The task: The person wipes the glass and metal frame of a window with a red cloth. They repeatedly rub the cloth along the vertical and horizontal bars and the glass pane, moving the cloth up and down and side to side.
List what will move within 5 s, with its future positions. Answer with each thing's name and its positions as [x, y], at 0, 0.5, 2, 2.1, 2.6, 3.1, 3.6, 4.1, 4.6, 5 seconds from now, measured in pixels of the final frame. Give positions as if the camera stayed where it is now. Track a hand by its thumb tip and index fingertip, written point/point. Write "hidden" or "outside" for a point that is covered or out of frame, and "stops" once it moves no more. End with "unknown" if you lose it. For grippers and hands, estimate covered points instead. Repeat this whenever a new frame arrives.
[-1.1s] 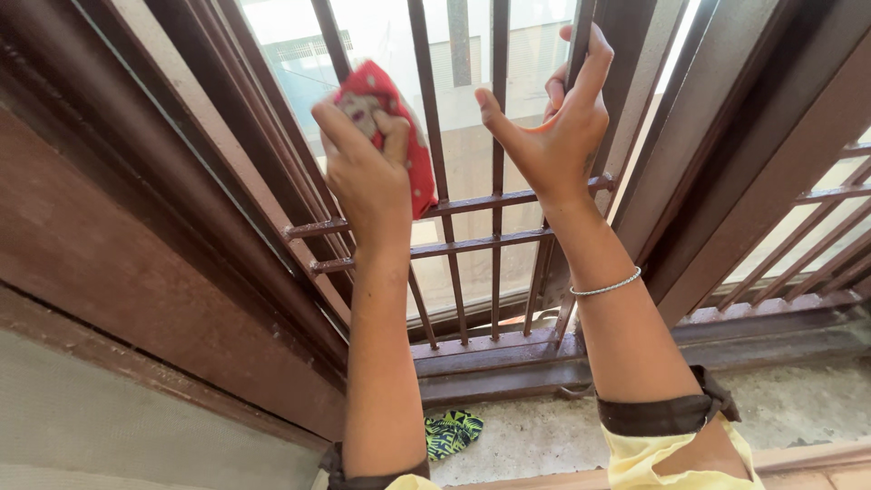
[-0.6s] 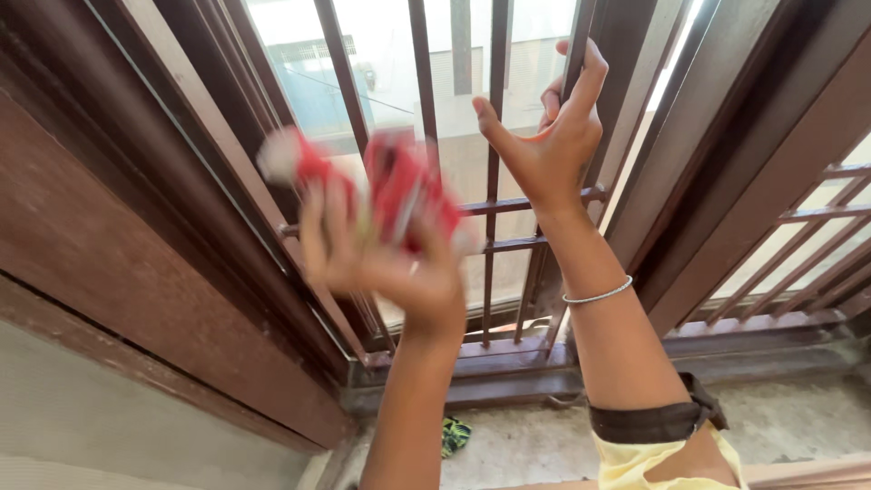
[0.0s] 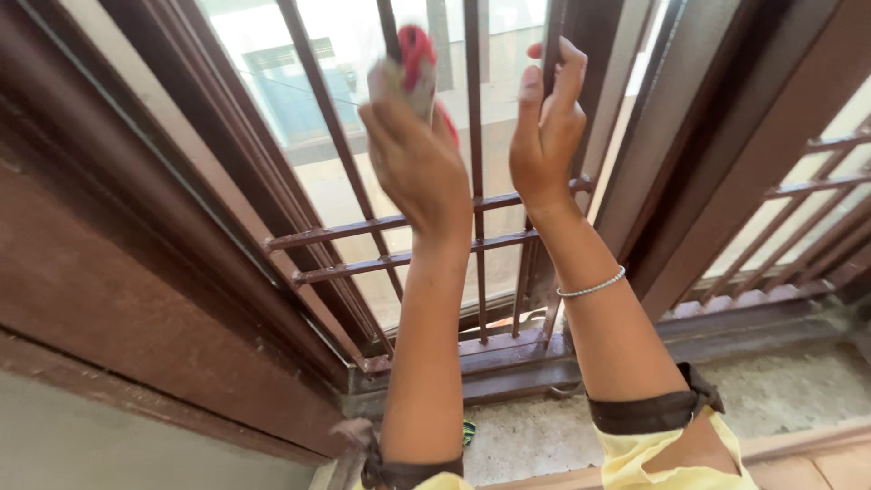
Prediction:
red patterned cloth: [419, 79] [443, 199] [522, 130] [553, 17] [516, 161] [208, 0] [252, 66] [329, 230] [317, 24] [344, 97]
left hand: [437, 95]/[380, 67] [453, 219]/[410, 175] [537, 164]/[479, 114] [561, 56]/outside [534, 196]/[548, 148] outside [266, 62]/[189, 32] [346, 239]/[308, 198] [323, 1]/outside [352, 93]/[306, 62]
right hand: [540, 70]/[543, 48] [563, 65]/[539, 73] [619, 90]/[597, 51] [664, 81]/[637, 43] [689, 102]/[701, 76] [463, 123]/[567, 37] [472, 129]/[578, 48] [463, 118]/[574, 65] [470, 128]/[573, 70] [469, 126]/[570, 65]

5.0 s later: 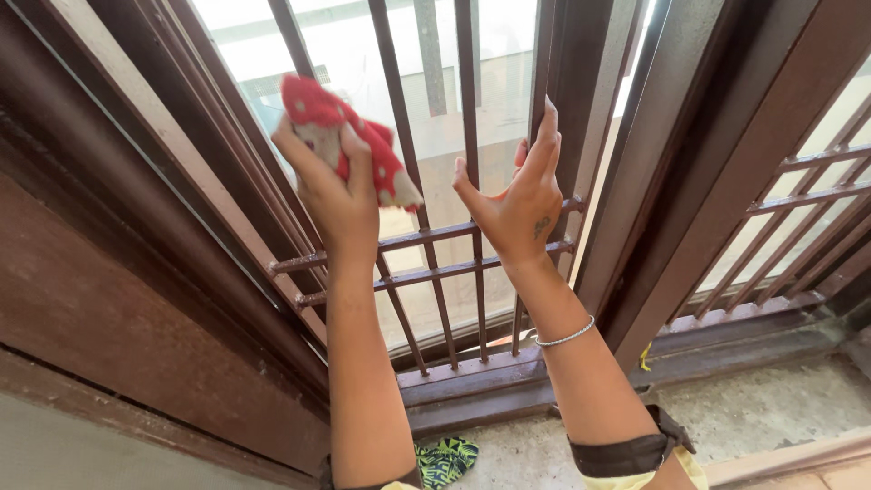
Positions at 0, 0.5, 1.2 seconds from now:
red patterned cloth: [343, 139] [372, 248] [422, 155]
left hand: [350, 136]/[307, 109] [399, 254]/[335, 205] [440, 149]/[392, 131]
right hand: [460, 160]/[552, 103] [483, 157]/[544, 108] [517, 153]/[546, 111]

